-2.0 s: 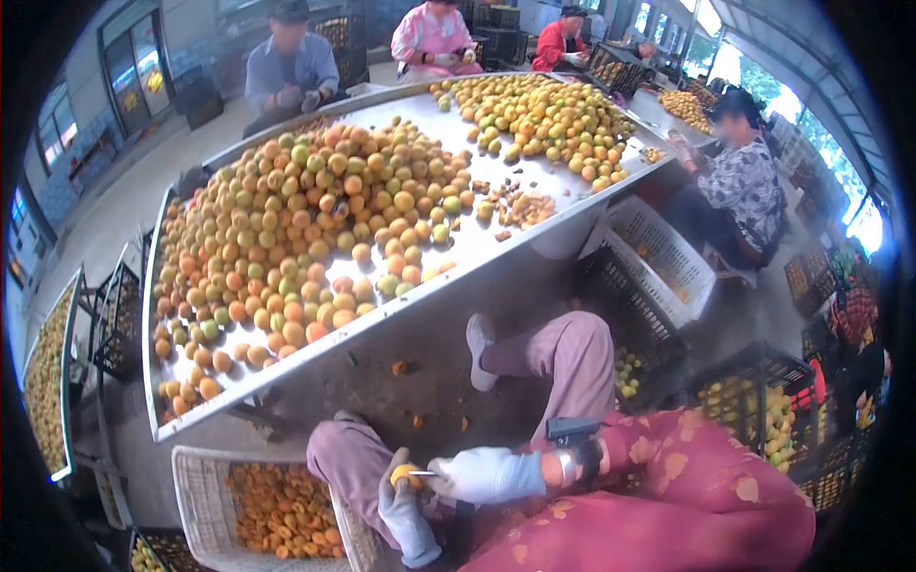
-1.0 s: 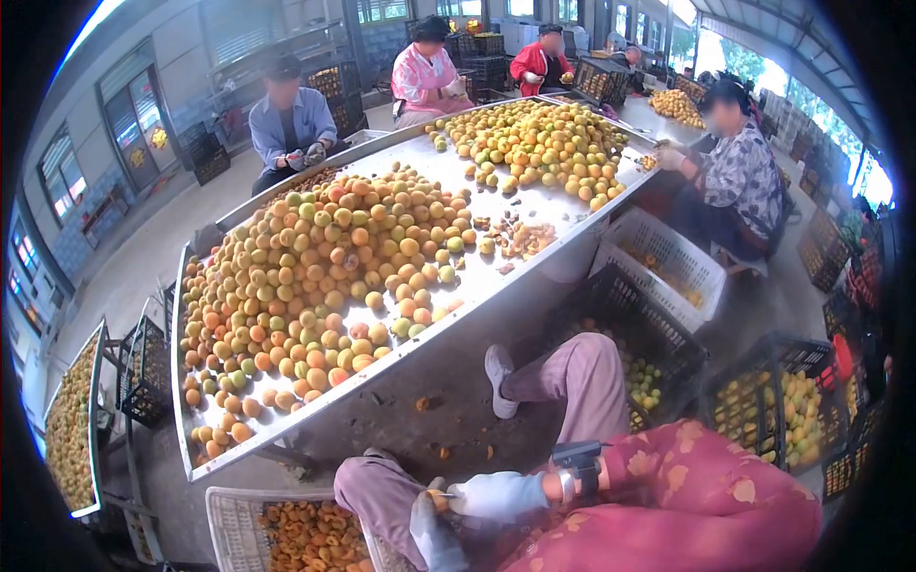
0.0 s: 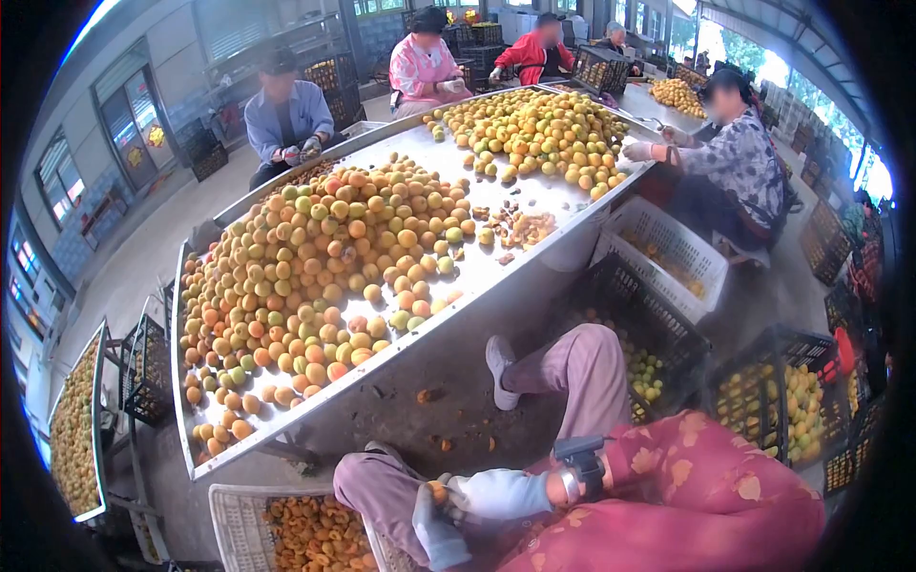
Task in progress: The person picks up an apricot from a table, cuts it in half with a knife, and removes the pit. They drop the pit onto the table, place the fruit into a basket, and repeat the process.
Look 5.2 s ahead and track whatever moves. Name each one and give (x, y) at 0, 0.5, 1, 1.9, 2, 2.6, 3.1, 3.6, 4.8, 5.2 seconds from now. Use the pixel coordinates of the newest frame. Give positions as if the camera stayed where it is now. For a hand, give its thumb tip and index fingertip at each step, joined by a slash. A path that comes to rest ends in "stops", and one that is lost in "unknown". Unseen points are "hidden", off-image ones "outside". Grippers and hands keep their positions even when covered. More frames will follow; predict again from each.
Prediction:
red-handled curved knife: (452, 490) (454, 495) (460, 495) (469, 460) (463, 469) (466, 468) (464, 461) (486, 469) (477, 492) (472, 498)
yellow apricot: (437, 492) (441, 498) (444, 498) (456, 499) (453, 498) (467, 500) (471, 495) (449, 493) stops
left hand: (421, 487)/(447, 481) (423, 489)/(446, 481) (431, 492)/(436, 476) (440, 489)/(441, 475) (477, 488)/(450, 472) (482, 495)/(463, 481) (487, 490)/(464, 477) (465, 494)/(440, 472) stops
right hand: (456, 509)/(457, 495) (458, 512)/(458, 505) (458, 506)/(452, 501) (468, 485)/(460, 473) (451, 486)/(454, 480) (463, 493)/(453, 494) (463, 475)/(456, 489) (491, 482)/(493, 483) (489, 503)/(481, 493) (485, 503)/(476, 492)

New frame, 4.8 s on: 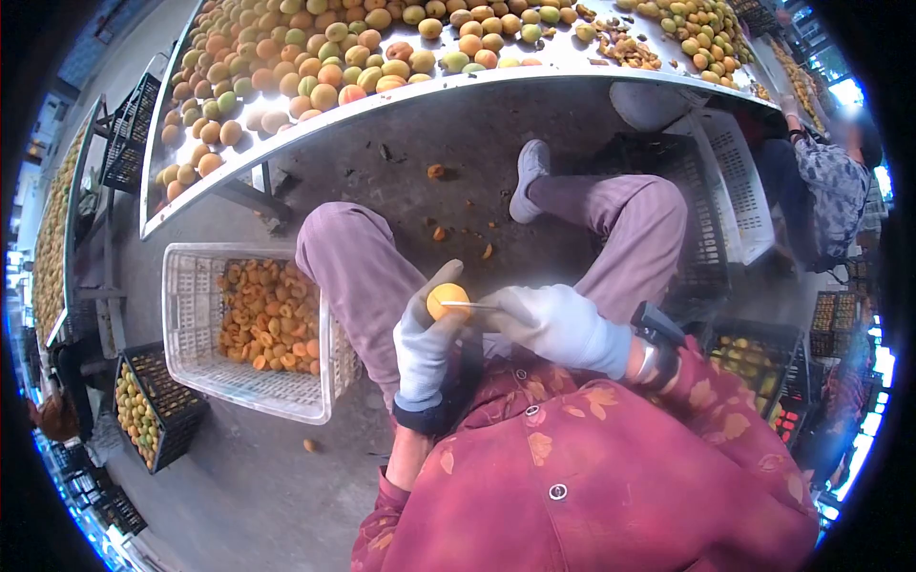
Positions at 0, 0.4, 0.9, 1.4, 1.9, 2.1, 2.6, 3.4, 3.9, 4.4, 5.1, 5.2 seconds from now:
red-handled curved knife: (487, 306) (477, 311) (481, 311) (482, 306) (475, 299) (465, 296) (460, 293) (445, 300) (487, 248) (282, 224) (502, 249) (499, 265)
yellow apricot: (448, 302) (449, 302) (450, 302) (451, 300) (452, 296) (446, 294) (446, 292) (442, 300) (448, 306) (425, 311) stops
left hand: (462, 309)/(451, 272) (468, 311)/(449, 267) (468, 308)/(450, 274) (466, 300)/(444, 269) (465, 298)/(441, 263) (456, 297)/(431, 262) (460, 299)/(409, 255) (461, 294)/(450, 295) (473, 302)/(460, 270) (442, 320)/(439, 283) (383, 293)/(439, 288) (379, 294)/(432, 289)
right hand: (496, 327)/(490, 309) (491, 326)/(485, 305) (492, 326)/(484, 302) (493, 321)/(488, 299) (484, 307)/(471, 264) (478, 306)/(457, 252) (471, 309)/(453, 256) (468, 314)/(446, 269) (489, 261)/(467, 245) (315, 247)/(308, 216) (437, 255)/(405, 216) (428, 275)/(399, 233)

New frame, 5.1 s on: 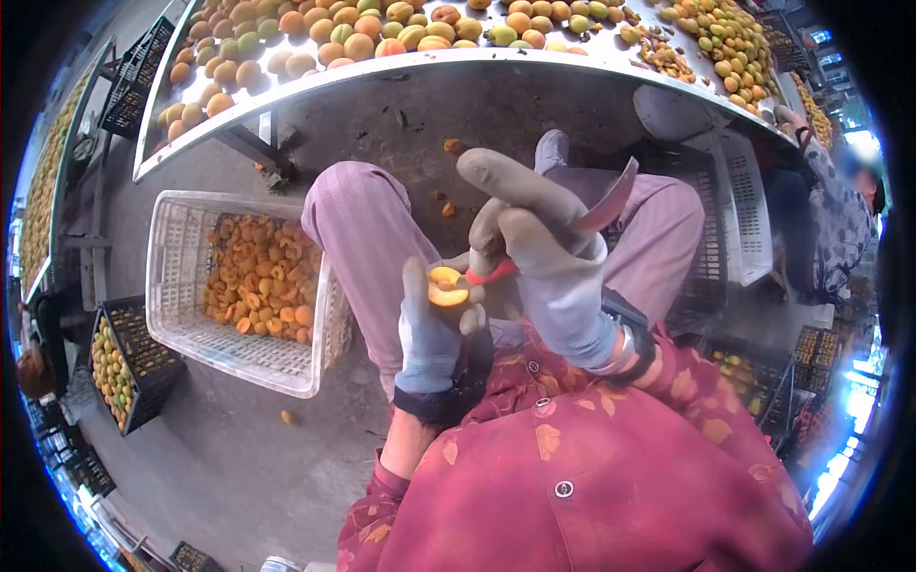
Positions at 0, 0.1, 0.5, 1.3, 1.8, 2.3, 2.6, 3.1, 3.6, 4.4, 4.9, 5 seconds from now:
red-handled curved knife: (580, 229) (568, 246) (516, 302) (529, 336) (528, 309) (540, 301) (544, 281) (558, 256) (564, 252) (559, 256) (622, 219) (571, 235)
yellow apricot: (447, 287) (448, 286) (449, 284) (449, 280) (454, 279) (468, 288) (471, 291) (472, 297) (473, 299) (471, 300) (464, 292) (463, 288)
left hand: (409, 262)/(468, 264) (408, 262)/(462, 264) (414, 258)/(469, 260) (421, 255)/(470, 261) (431, 256)/(473, 263) (448, 260)/(476, 279) (452, 263)/(474, 284) (456, 269)/(479, 290) (452, 267)/(483, 279) (440, 268)/(480, 284) (438, 259)/(472, 241) (440, 257)/(466, 235)
right hand: (506, 225)/(473, 175) (488, 246)/(457, 195) (499, 318)/(488, 276) (512, 339)/(486, 293) (512, 306)/(490, 277) (507, 308)/(498, 278) (511, 298)/(506, 272) (530, 258)/(510, 265) (540, 248)/(515, 261) (535, 254)/(509, 271) (584, 215)/(566, 226) (547, 247)/(538, 255)

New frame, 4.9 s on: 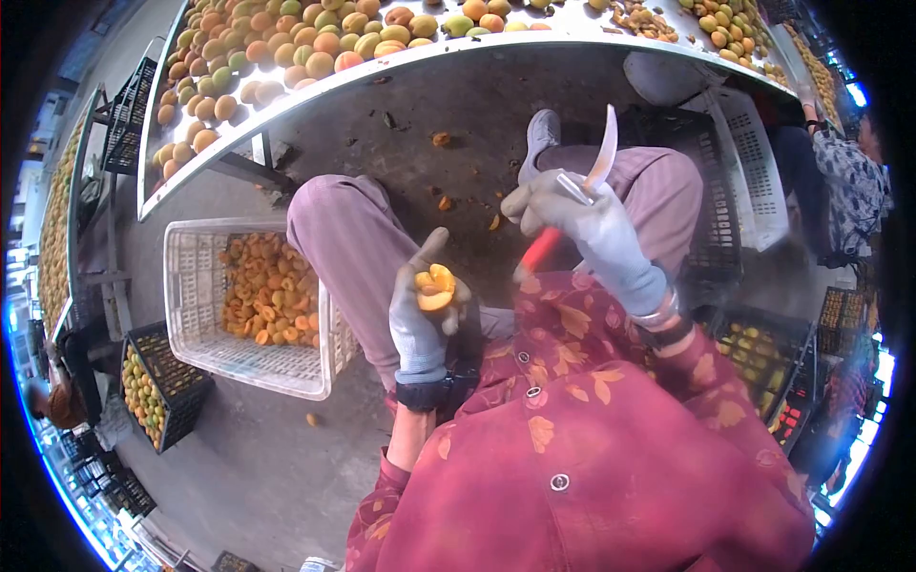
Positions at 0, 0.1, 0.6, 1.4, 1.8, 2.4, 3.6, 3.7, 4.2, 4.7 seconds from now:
red-handled curved knife: (580, 197) (530, 220) (482, 243) (461, 249) (466, 277) (472, 252) (389, 248) (398, 258) (428, 244) (441, 222)
yellow apricot: (435, 289) (433, 285) (447, 272) (436, 272) (435, 279) (435, 282) (361, 292) (362, 291) (397, 285) (394, 285)
left hand: (403, 261)/(442, 238) (402, 259)/(435, 233) (424, 281)/(432, 241) (445, 282)/(418, 255) (403, 277)/(422, 270) (402, 297)/(416, 256) (328, 311)/(344, 254) (334, 314)/(334, 258) (397, 288)/(380, 270) (352, 284)/(380, 265)
right hand: (535, 199)/(521, 213) (502, 237)/(499, 246) (449, 269)/(444, 263) (440, 279)/(444, 262) (430, 293)/(427, 266) (442, 236)/(440, 263) (358, 275)/(386, 273) (367, 273)/(386, 280) (389, 249)/(393, 268) (405, 232)/(402, 250)

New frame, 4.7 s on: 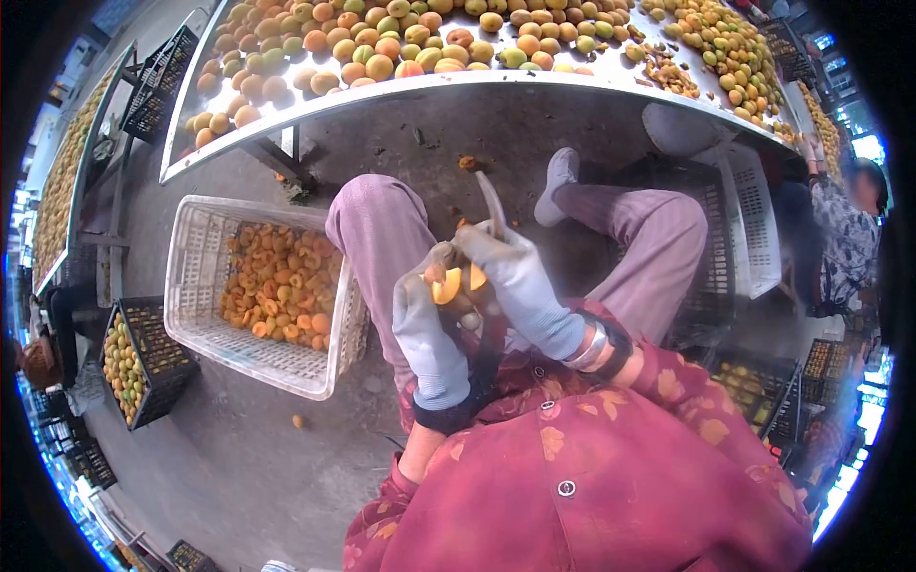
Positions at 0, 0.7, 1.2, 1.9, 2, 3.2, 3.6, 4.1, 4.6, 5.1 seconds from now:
red-handled curved knife: (499, 232) (466, 248) (489, 255) (508, 245) (505, 255) (507, 241) (660, 126) (676, 154) (678, 238) (682, 210)
yellow apricot: (447, 285) (428, 289) (440, 283) (480, 289) (473, 292) (486, 266) (263, 262) hidden hidden hidden
left hand: (407, 278)/(432, 265) (390, 279)/(424, 262) (438, 270)/(453, 247) (443, 262)/(475, 269) (441, 265)/(472, 273) (494, 271)/(499, 257) (239, 249)/(262, 235) (253, 189)/(266, 186) (419, 40)/(427, 31) (470, 36)/(474, 35)
right hand: (467, 236)/(458, 253) (433, 258)/(416, 241) (460, 274)/(451, 274) (492, 264)/(472, 258) (493, 272)/(478, 266) (504, 249)/(491, 255) (683, 71)/(662, 74) (675, 107)/(652, 104) (657, 198)/(623, 208) (666, 186)/(629, 196)

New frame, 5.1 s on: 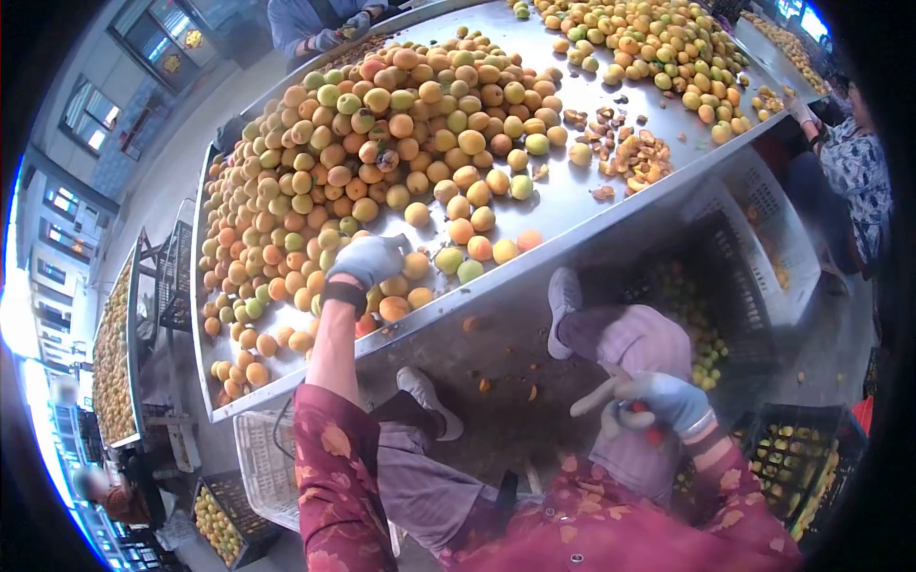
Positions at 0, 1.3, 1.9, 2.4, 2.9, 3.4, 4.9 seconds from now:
red-handled curved knife: (641, 410) (520, 507) (495, 528) (498, 522) (502, 516) (500, 510) (498, 488)
orange-pink apricot: (398, 246) (429, 509) (446, 518) (453, 518) (460, 510) (458, 504) (490, 521)
left hand: (398, 258)/(405, 244) (393, 520)/(438, 473) (413, 518)/(457, 488) (417, 514)/(468, 486) (477, 518)/(457, 481) (476, 514)/(448, 476) (508, 524)/(488, 502)
right hand: (618, 396)/(583, 411) (513, 523)/(503, 509) (484, 545)/(486, 522) (499, 537)/(509, 529) (500, 536)/(510, 523) (495, 528)/(511, 514) (481, 510)/(476, 500)

